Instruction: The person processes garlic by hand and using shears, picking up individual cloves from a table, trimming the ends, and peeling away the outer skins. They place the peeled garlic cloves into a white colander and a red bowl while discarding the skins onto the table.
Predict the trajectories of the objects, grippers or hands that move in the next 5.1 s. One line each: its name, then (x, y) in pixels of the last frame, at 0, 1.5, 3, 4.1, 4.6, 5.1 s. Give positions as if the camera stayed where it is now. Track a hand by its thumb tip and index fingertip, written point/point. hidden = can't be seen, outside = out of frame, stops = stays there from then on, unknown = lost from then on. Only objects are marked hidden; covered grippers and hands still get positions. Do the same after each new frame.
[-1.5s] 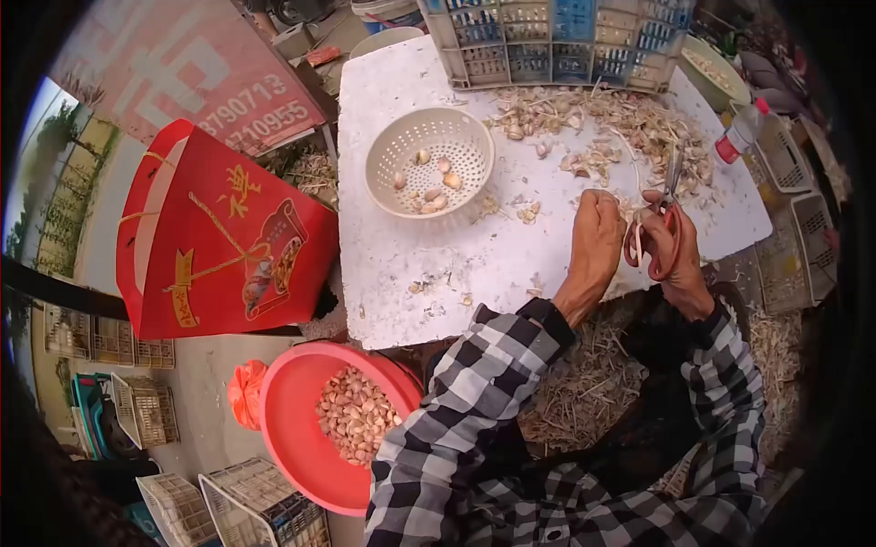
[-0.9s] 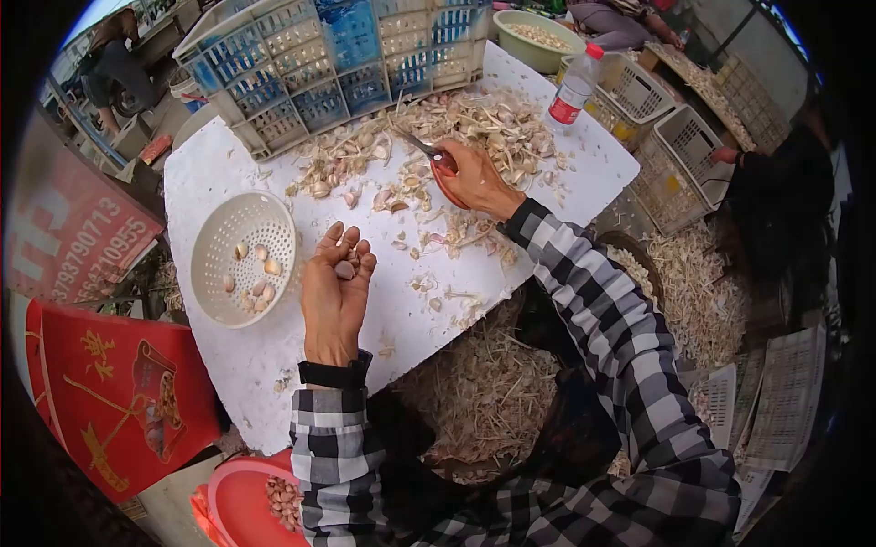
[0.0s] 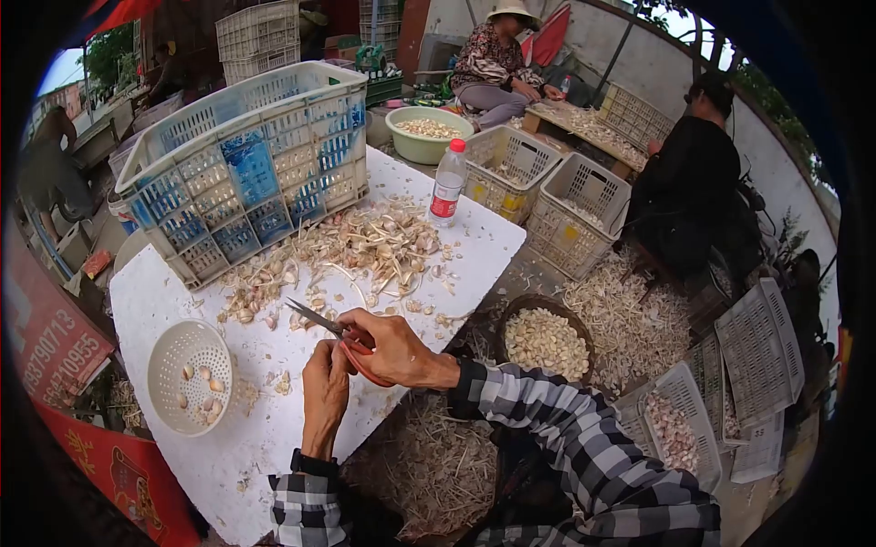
red-handled shears: (342, 335) (314, 301) (267, 318) (368, 324) (355, 328) (385, 298)
handful of garlic cloves: hidden (294, 379) (300, 370) (323, 368) (332, 357) (320, 368)
left hand: (342, 343)/(348, 355) (275, 350)/(288, 347) (281, 344)/(289, 340) (309, 337)/(324, 325) (323, 334)/(332, 326) (311, 341)/(314, 330)
right hand: (346, 346)/(342, 323) (310, 312)/(313, 302) (274, 329)/(276, 312) (359, 341)/(367, 323) (341, 342)/(346, 331) (377, 308)/(385, 292)

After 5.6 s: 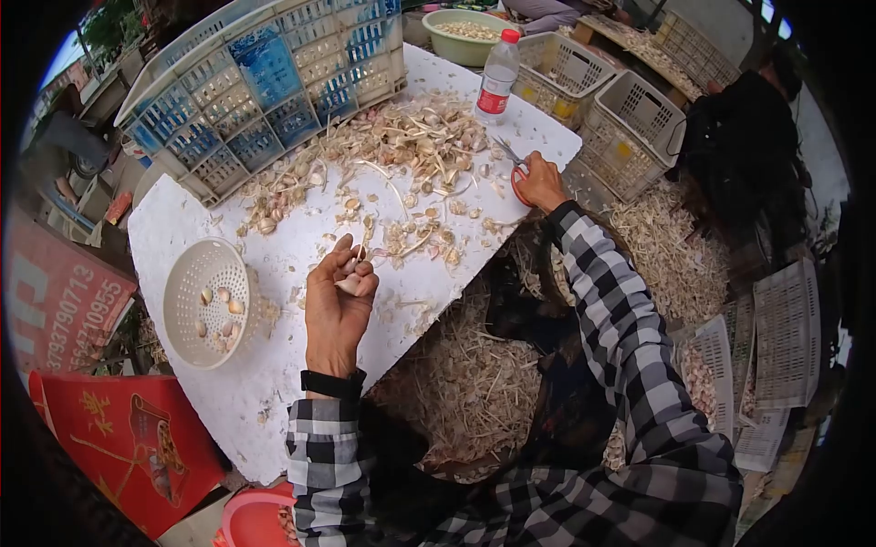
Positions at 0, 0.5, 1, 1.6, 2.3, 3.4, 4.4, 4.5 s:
red-handled shears: (519, 167) (525, 169) (525, 169) (525, 169) (525, 169) (522, 170) (392, 275) (393, 279)
handful of garlic cloves: (350, 279) (358, 283) (362, 283) (355, 280) (209, 309) (205, 327) stops
handful of pinkish garlic cloves: hidden hidden hidden hidden hidden (313, 256) (338, 247) (339, 249)
left hand: (345, 249)/(351, 238) (348, 253)/(355, 242) (356, 251)/(367, 239) (347, 245)/(359, 234) (194, 281)/(193, 270) (297, 245)/(323, 240) (328, 243)/(345, 252) (325, 246)/(342, 254)
right hand: (521, 175)/(529, 162) (478, 171)/(482, 169) (446, 203)/(438, 190) (368, 255)/(382, 261) (418, 252)/(424, 243) (535, 181)/(540, 164) (395, 301)/(404, 264) (394, 303)/(405, 272)

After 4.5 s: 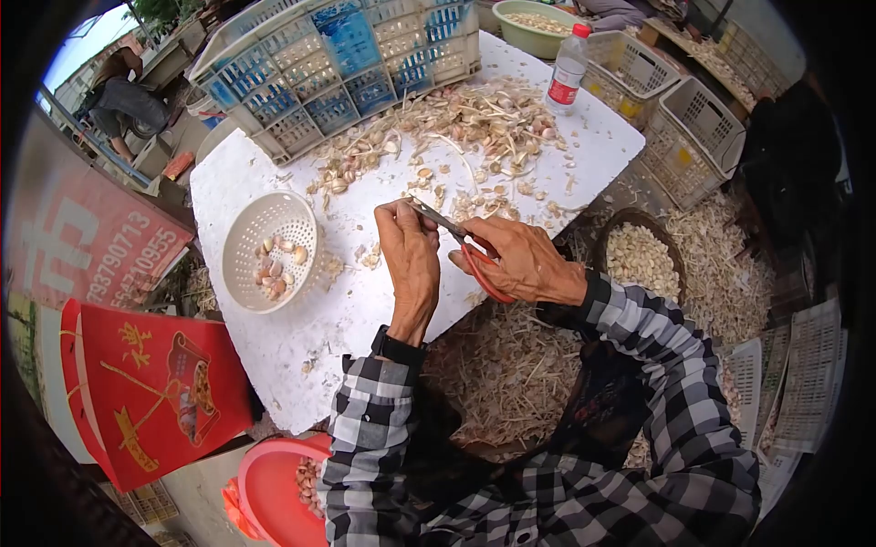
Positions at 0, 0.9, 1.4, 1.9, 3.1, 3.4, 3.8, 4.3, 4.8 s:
red-handled shears: (463, 241) (587, 164) stops
handful of pinkish garlic cloves: (415, 208) (414, 264) (393, 284) (397, 287) (393, 284) (328, 279) (352, 262) (444, 248) (458, 244)
heap of unpeeled garlic and skins: (350, 163) (350, 163) (333, 171) (440, 213) (460, 197) stops
pale garlic clove: hidden hidden hidden hidden hidden hidden (430, 228) (440, 227) (457, 217)
left hand: (402, 203)/(416, 213) (405, 233)/(418, 239) (384, 257)/(403, 262) (389, 255)/(405, 263) (387, 252)/(403, 260) (310, 256)/(323, 254) (342, 238)/(348, 238) (439, 231)/(444, 221) (456, 218)/(468, 221)
right hand: (461, 264)/(473, 238) (588, 170)/(591, 155) (326, 187)/(321, 163) (407, 203)/(398, 188) (388, 132)/(377, 124) (415, 175)/(405, 171) (435, 239)/(425, 221) (450, 226)/(435, 222) (470, 224)/(463, 209)

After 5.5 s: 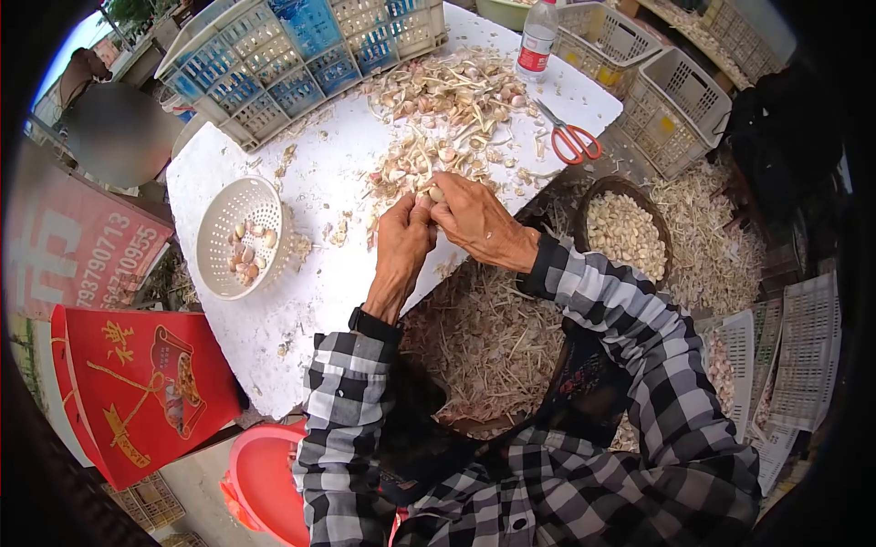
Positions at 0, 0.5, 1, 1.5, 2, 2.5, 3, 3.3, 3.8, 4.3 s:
red-handled shears: (565, 131) (565, 131) (565, 131) (570, 136) (505, 231) (486, 148) (429, 145) (429, 177) (447, 212) (450, 227)
handful of pinkish garlic cloves: (413, 216) (409, 216) (409, 216) (428, 207) (447, 216) (425, 197) (402, 222) (429, 220) (403, 209) (404, 208)
pale garlic clove: (431, 196) (439, 182) (638, 167) hidden hidden hidden hidden hidden hidden hidden
left hand: (426, 195)/(439, 210) (400, 192)/(413, 199) (396, 188)/(408, 194) (432, 193)/(439, 202) (454, 216)/(460, 217) (431, 192)/(438, 200) (397, 187)/(407, 188) (429, 189)/(439, 201) (390, 185)/(405, 192) (390, 190)/(403, 196)
right hand: (438, 203)/(443, 193) (439, 185)/(433, 181) (635, 172)/(643, 160) (569, 150)/(577, 140) (505, 251)/(509, 220) (475, 164)/(488, 167) (429, 164)/(425, 140) (429, 193)/(427, 164) (450, 225)/(457, 201) (443, 239)/(462, 232)

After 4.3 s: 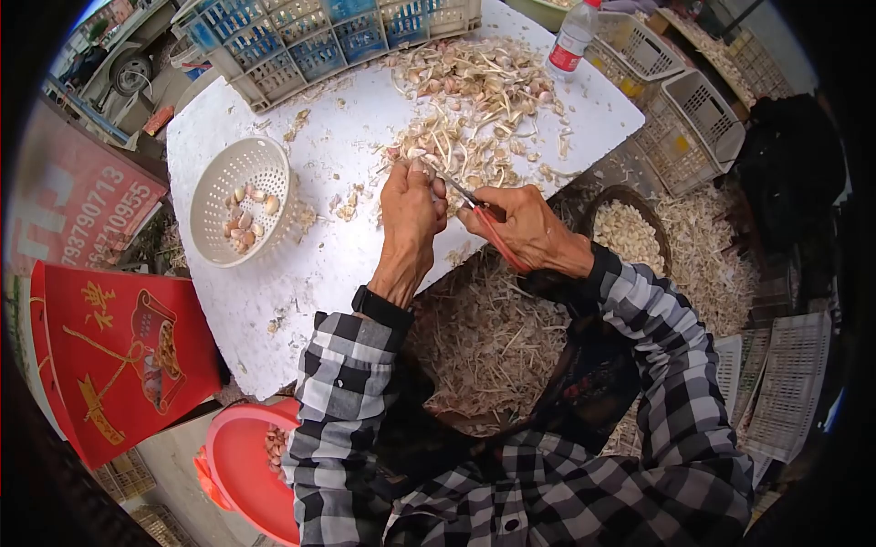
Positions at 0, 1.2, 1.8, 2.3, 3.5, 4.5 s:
red-handled shears: (478, 211) (436, 152) (475, 127) (477, 162) (450, 126) (506, 114)
handful of pinkish garlic cloves: (430, 185) (386, 189) (436, 205) (426, 175) (381, 182) (243, 168)
left hand: (418, 163)/(431, 172) (373, 158)/(386, 150) (430, 163)/(445, 165) (424, 148)/(433, 151) (369, 147)/(378, 142) (238, 150)/(244, 152)
right hand: (469, 222)/(487, 218) (440, 159)/(443, 142) (454, 145)/(457, 124) (469, 176)/(477, 154) (445, 137)/(447, 124) (484, 123)/(486, 105)

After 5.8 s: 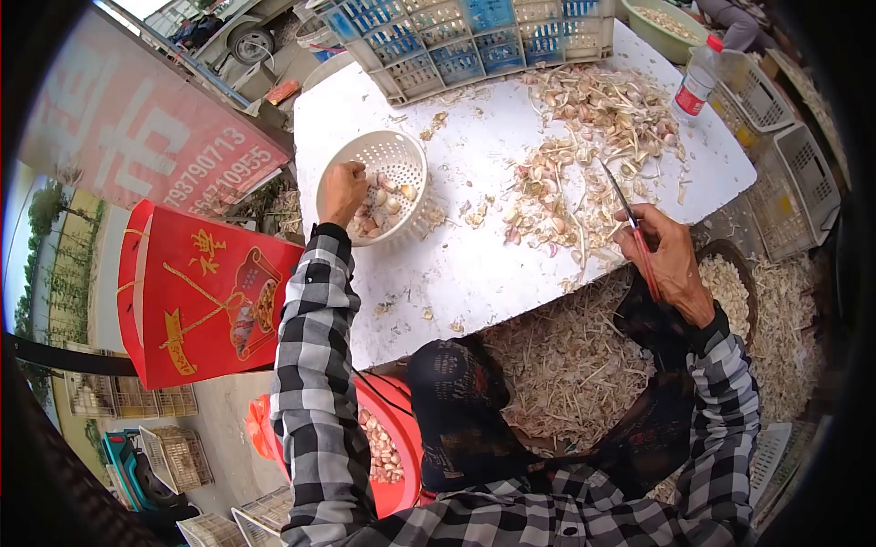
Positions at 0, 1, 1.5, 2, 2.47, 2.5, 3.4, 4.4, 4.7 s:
red-handled shears: (635, 230) (621, 231) (635, 221) (577, 271) (580, 289) (585, 285) (649, 235) (592, 273) (603, 249)
few garlic cloves: hidden (360, 202) (356, 189) (479, 208) hidden hidden hidden hidden hidden
left hand: (358, 175)/(362, 171) (389, 198)/(387, 174) (348, 180)/(355, 183) (476, 191)/(485, 185) (742, 241)/(720, 207) (731, 236)/(709, 204) (517, 243)/(510, 230) (502, 230)/(510, 220) (479, 237)/(492, 239)
right hand: (622, 236)/(626, 220) (618, 242)/(621, 229) (629, 237)/(630, 218) (587, 275)/(588, 262) (584, 282)/(593, 272) (589, 283)/(598, 275) (648, 245)/(655, 241) (591, 280)/(599, 266) (596, 264)/(607, 251)

